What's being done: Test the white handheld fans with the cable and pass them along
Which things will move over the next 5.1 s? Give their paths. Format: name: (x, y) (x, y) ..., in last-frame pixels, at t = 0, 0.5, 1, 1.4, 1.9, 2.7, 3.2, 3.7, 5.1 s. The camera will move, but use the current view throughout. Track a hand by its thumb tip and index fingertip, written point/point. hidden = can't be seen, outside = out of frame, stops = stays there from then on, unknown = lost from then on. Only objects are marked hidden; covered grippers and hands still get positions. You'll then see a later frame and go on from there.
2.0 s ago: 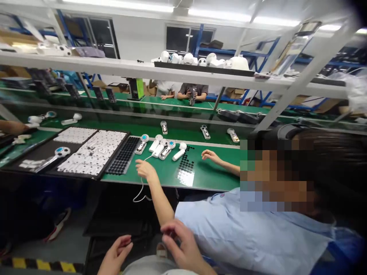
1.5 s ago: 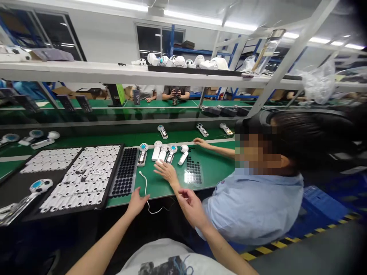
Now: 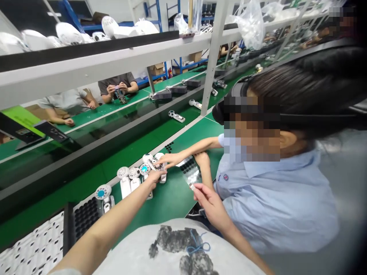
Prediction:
white charging cable: (193, 187) (184, 183) (165, 184) (167, 190) (170, 194) (191, 183) (198, 181) (187, 175) (174, 184)
white handheld fan: (153, 164) (153, 164) (142, 186) (148, 183) (155, 186) (152, 146) (156, 130) (155, 127) (155, 127)
left hand: (166, 171)/(163, 168) (154, 166)/(158, 165) (142, 183)/(152, 183) (151, 181)/(155, 182) (153, 181)/(163, 186) (153, 146)/(155, 148) (157, 133)/(154, 136) (167, 167)/(166, 166) (168, 169)/(166, 168)
right hand: (194, 189)/(190, 190) (180, 181)/(178, 185) (155, 185)/(155, 191) (160, 188)/(162, 195) (166, 190)/(168, 198) (193, 177)/(189, 182) (194, 157)/(193, 159) (178, 165)/(178, 168) (172, 180)/(175, 182)

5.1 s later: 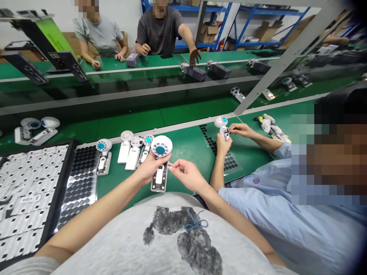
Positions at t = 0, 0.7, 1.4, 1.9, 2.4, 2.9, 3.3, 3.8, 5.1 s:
white charging cable: (170, 167) (172, 170) (170, 173) (170, 168) (176, 165) (181, 162) (171, 160) (173, 161) (178, 164)
white handheld fan: (161, 163) (163, 162) (162, 162) (162, 158) (156, 121) (153, 108) (200, 99) stops
white handheld fan: (146, 149) (146, 149) (146, 149) (146, 149) (146, 149) (146, 149) (146, 147) (155, 147) (152, 140)
left hand: (171, 157)/(170, 153) (170, 159)/(172, 157) (172, 162)/(173, 158) (173, 161)/(173, 158) (163, 122)/(160, 121) (155, 121)/(150, 120) (153, 153)/(148, 147) (161, 144)/(160, 149) (162, 137)/(160, 138)

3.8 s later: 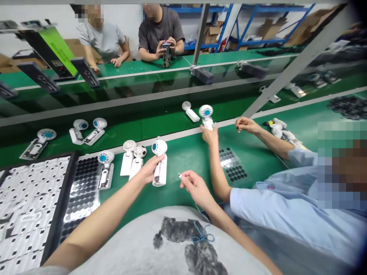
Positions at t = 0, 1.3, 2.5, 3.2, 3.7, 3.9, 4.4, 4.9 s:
white charging cable: (180, 176) (185, 178) (183, 173) (178, 172) (181, 178) (181, 179) (180, 177) (203, 180)
white handheld fan: (160, 162) (157, 155) (227, 131) stops
white handheld fan: (96, 131) (96, 131) (126, 122) (170, 164) (176, 174) (178, 176) (176, 172) (186, 159)
left hand: (166, 156)/(165, 161) (167, 149)/(164, 149) (134, 126)/(130, 125) (176, 156)/(174, 156) (182, 165)/(180, 161) (184, 169)/(181, 163) (183, 169)/(180, 163) (189, 157)/(186, 151)
right hand: (182, 176)/(181, 179) (183, 176)/(183, 180) (183, 172)/(183, 175) (180, 172)/(178, 174) (182, 178)/(182, 180) (181, 180)/(181, 183) (179, 177)/(180, 181) (203, 178)/(200, 182)

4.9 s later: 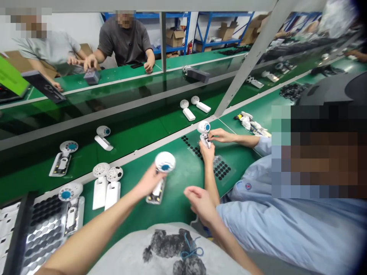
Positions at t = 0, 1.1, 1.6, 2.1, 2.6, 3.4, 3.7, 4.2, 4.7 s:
white charging cable: (185, 192) (180, 182) (157, 185) (161, 197) (161, 198) (173, 197) (178, 194) (176, 187) (163, 179)
white handheld fan: (160, 177) (201, 133) stops
white handheld fan: (103, 137) (117, 131) (141, 180) (145, 202) (147, 204) (159, 158) (168, 149) (203, 136) (203, 136)
white handheld fan: (63, 158) (63, 158) (63, 158) (63, 158) (63, 158) (63, 158) (63, 158) (117, 133) (137, 163)
left hand: (167, 170)/(164, 164) (126, 135)/(125, 134) (151, 170)/(155, 170) (159, 188)/(158, 179) (157, 191)/(158, 182) (162, 154)/(161, 152) (172, 149)/(167, 147) (131, 136)/(120, 130) (143, 158)/(147, 160)
right hand: (184, 190)/(183, 194) (181, 180)/(179, 184) (158, 186)/(159, 189) (161, 197)/(162, 200) (159, 199)/(162, 203) (174, 195)/(176, 202) (177, 193)/(180, 201) (176, 185)/(175, 192) (164, 180)/(164, 184)

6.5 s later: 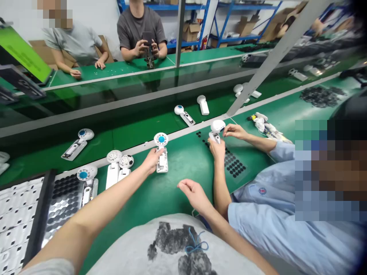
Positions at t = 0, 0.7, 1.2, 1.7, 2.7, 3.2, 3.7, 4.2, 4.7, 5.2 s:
white charging cable: (178, 186) (181, 180) (177, 187) (168, 193) (163, 198) (163, 202) (166, 201) (170, 203) (167, 204) (186, 177)
white handheld fan: (162, 152) (218, 130) stops
white handheld fan with football pattern: (125, 168) (123, 176) (135, 179) (151, 191) (147, 199) (149, 201) (153, 197) (160, 196) (156, 193) (132, 176)
left hand: (166, 148)/(165, 151) (137, 165)/(129, 161) (145, 176)/(142, 170) (153, 175)/(160, 175) (161, 180)/(161, 178) (161, 186)/(161, 182) (161, 186)/(160, 183) (167, 186)/(166, 184) (157, 181)/(157, 180) (138, 153)/(129, 148)
right hand: (180, 183)/(179, 189) (181, 179)/(179, 182) (176, 187)/(176, 187) (170, 194)/(168, 194) (164, 198)/(167, 201) (163, 202)/(166, 205) (167, 201)/(169, 203) (170, 202)/(175, 213) (171, 202)/(180, 215) (187, 175)/(185, 187)

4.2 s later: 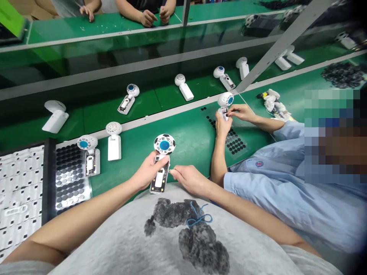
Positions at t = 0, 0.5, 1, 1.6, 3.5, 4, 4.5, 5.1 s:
white charging cable: (171, 171) (167, 171) (187, 149) (186, 134) (194, 155) (191, 152) (188, 149) (180, 153)
white handheld fan with football pattern: (162, 163) (158, 162) (133, 143) stops
white handheld fan: (128, 99) (128, 99) (128, 99) (164, 84) (179, 118) (227, 101) stops
white handheld fan: (55, 116) (55, 116) (55, 116) (55, 116) (55, 116) (113, 92) (126, 81) (165, 139)
left hand: (168, 156)/(167, 155) (158, 151)/(157, 151) (137, 126)/(128, 120) (162, 105)/(161, 107) (186, 117)/(182, 119) (116, 97)/(114, 100) (138, 97)/(135, 97) (175, 136)/(172, 135)
right hand: (170, 170)/(175, 179) (172, 170)/(179, 181) (188, 148)/(186, 158) (187, 133)/(183, 143) (197, 154)/(191, 160) unknown

